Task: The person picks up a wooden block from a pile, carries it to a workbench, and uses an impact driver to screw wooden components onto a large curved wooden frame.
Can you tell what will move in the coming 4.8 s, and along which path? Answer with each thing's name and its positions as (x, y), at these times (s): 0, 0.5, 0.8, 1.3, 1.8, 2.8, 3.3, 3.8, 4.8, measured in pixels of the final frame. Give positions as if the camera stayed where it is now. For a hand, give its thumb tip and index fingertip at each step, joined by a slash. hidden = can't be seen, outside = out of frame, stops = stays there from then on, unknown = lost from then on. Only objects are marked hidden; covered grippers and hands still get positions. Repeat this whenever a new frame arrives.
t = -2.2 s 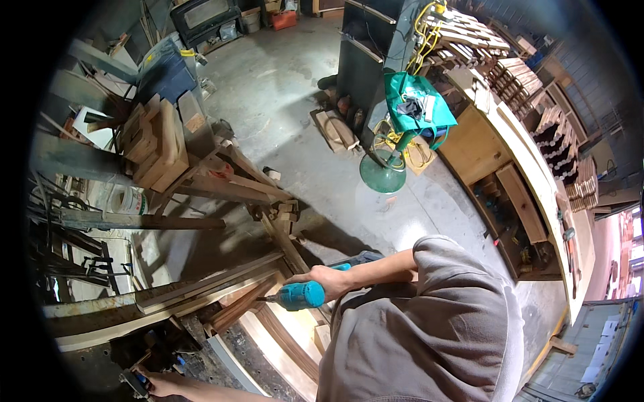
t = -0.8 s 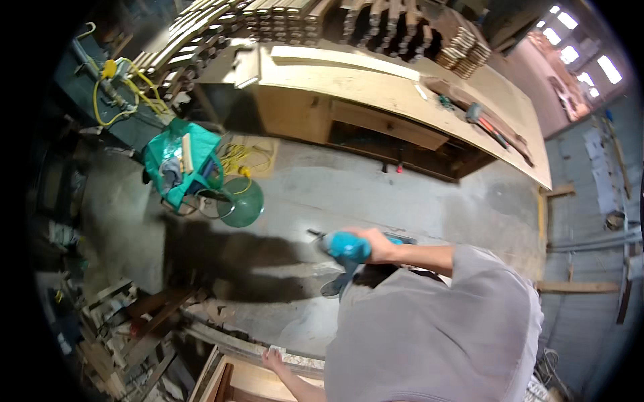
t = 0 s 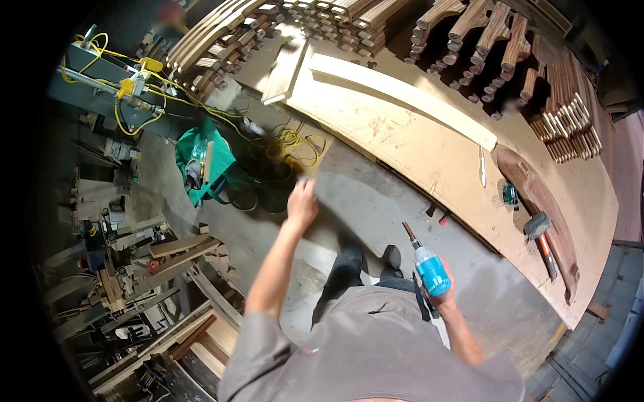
teal cordless impact driver: (432, 272) (450, 285) (437, 263) (425, 269) (418, 267) (423, 245) (389, 249) (280, 342) (186, 352)
long curved pale wooden slat: (408, 93) (401, 94) (392, 107) (392, 107) (392, 107) (392, 107) (392, 107) (392, 107) hidden
handful of metal bolts: hidden (360, 60) (360, 60) (362, 65) (364, 62) (315, 109) (280, 324) outside (177, 392)
left hand: (314, 198)/(317, 182) (352, 87)/(360, 72) (361, 83)/(347, 71) (376, 78)/(373, 68) (366, 73)/(365, 70) (311, 108)/(323, 109) (292, 298)/(295, 291) (240, 378)/(242, 373) (181, 383)/(185, 380)
right hand: (427, 275)/(433, 258) (438, 287)/(445, 287) (421, 265)/(428, 268) (411, 273)/(435, 262) (403, 270)/(429, 258) (418, 241)/(428, 223) (383, 269)/(367, 257) (280, 351)/(267, 338) (193, 360)/(187, 353)

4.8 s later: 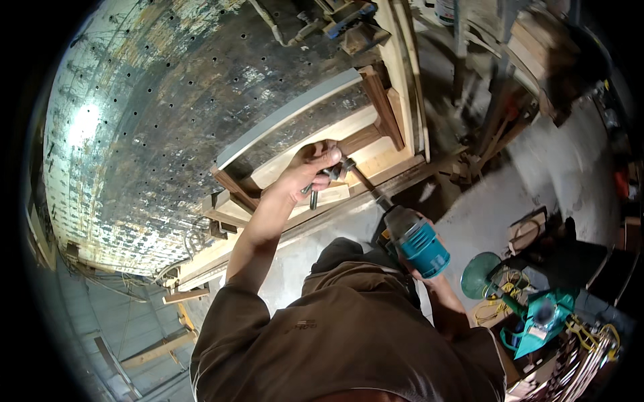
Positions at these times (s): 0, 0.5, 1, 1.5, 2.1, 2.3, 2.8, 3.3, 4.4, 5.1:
teal cordless impact driver: (417, 242) (444, 191) (419, 136) (436, 103) (457, 107) (450, 118) (456, 136) (452, 112) (381, 151) (355, 167)
handful of metal bolts: (320, 181) (267, 36) hidden hidden hidden hidden (285, 39) (289, 54) (310, 243) (289, 323)
left hand: (335, 148)/(338, 150) (283, 26)/(279, 35) (282, 5)/(270, 17) outside/(275, 8) outside/(274, 13) (277, 14)/(278, 22) (283, 24)/(300, 28) (280, 37)/(293, 39) (320, 223)/(325, 223) (289, 301)/(293, 303)
right hand: (397, 258)/(409, 222) (397, 172)/(402, 162) (366, 114)/(373, 105) (364, 75)/(372, 63) (358, 66)/(362, 63) (356, 67)/(360, 63) (364, 81)/(369, 76) (378, 73)/(386, 65) (343, 189)/(342, 184) (330, 236)/(324, 232)

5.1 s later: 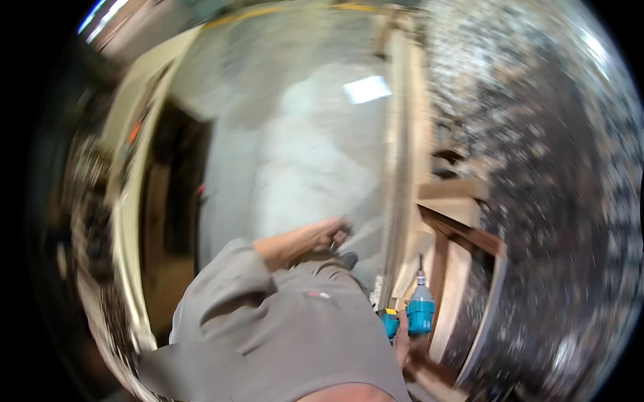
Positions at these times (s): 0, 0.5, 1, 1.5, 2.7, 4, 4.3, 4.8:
teal cordless impact driver: (420, 311) (413, 272) (361, 296) (292, 218) (128, 257) hidden hidden hidden
handful of metal bolts: (338, 235) (197, 235) (131, 231) (115, 241) hidden hidden hidden hidden
left hand: (353, 220)/(349, 227) (202, 219)/(201, 219) (137, 232)/(135, 231) (162, 233)/(154, 220) (137, 245)/(134, 242) (564, 148)/(575, 138) (617, 142)/(624, 132) (630, 156)/(636, 142)
right hand: (398, 316)/(404, 311) (360, 288)/(362, 279) (294, 293)/(299, 283) (203, 236)/(208, 222) (305, 234)/(303, 215) (606, 263)/(623, 262) unknown

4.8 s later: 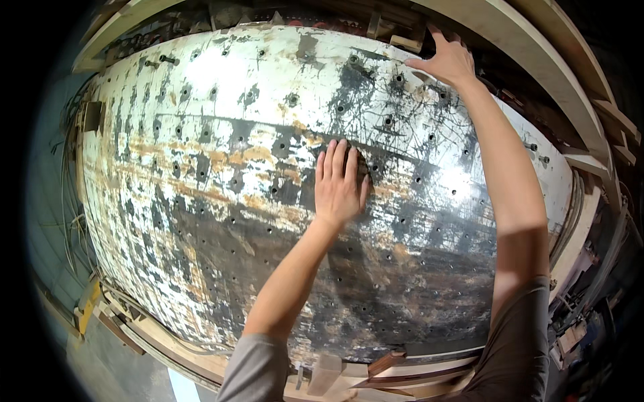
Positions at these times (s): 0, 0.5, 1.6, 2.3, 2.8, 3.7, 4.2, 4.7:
blue pneumatic cylinder clamp: (428, 45) (416, 44) (468, 61) (434, 46) (443, 45) (448, 97) (400, 219) (428, 277)
left hand: (365, 176)/(353, 146) (360, 177)/(351, 150) (359, 179)/(348, 152) (390, 28)/(367, 27) (388, 26)/(376, 28) (403, 98)/(390, 70) (430, 225)/(410, 213) (448, 287)/(421, 285)
right hand: (410, 63)/(431, 26) (397, 54)/(412, 31) (416, 52)/(429, 40) (443, 72)/(469, 44) (473, 68)/(490, 65) (474, 108)/(496, 94) (483, 173)/(477, 174) unknown

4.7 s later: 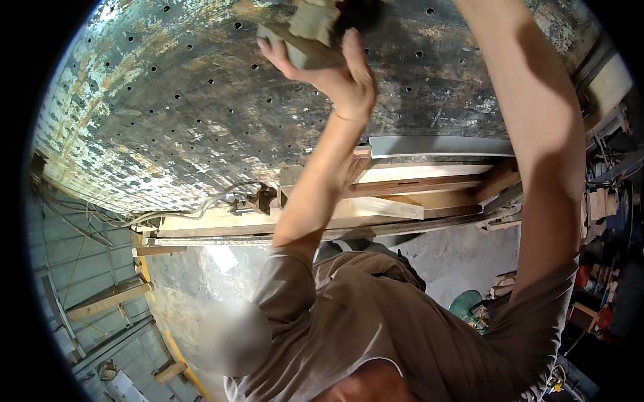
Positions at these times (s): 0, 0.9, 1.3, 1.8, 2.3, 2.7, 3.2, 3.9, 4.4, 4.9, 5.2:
blue pneumatic cylinder clamp: (310, 28) (359, 83) (371, 84) (371, 110) (366, 115) (359, 115) (375, 135) stops
left hand: (350, 34)/(273, 44) (340, 135)/(359, 126) (388, 142)/(371, 128) (385, 159)/(373, 147) (381, 165)/(374, 156) (337, 179)/(338, 174) (387, 226)/(399, 228) (358, 266)/(354, 268) (441, 325)/(441, 321) (423, 401)/(421, 399) outside

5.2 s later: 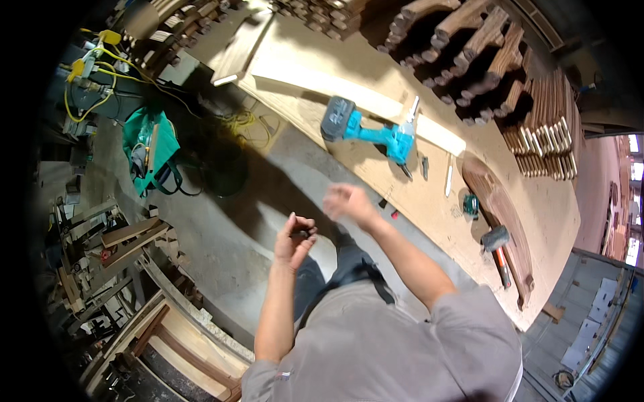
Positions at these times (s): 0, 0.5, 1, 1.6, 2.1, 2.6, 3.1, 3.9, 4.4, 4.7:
teal cordless impact driver: (380, 137) (380, 137) (380, 137) (373, 182) (265, 380) outside outside outside outside outside
handful of metal bolts: (301, 234) (297, 265) (297, 258) (282, 331) (265, 394) outside outside outside hidden hidden
left hand: (290, 215)/(303, 221) (290, 251)/(295, 255) (304, 242)/(307, 240) (269, 324)/(275, 317) (254, 387)/(253, 382) outside outside outside outside outside
right hand: (334, 189)/(332, 189) (404, 181)/(407, 178) (386, 124)/(367, 134) (305, 162)/(312, 150) (244, 329)/(220, 313) outside outside outside stops

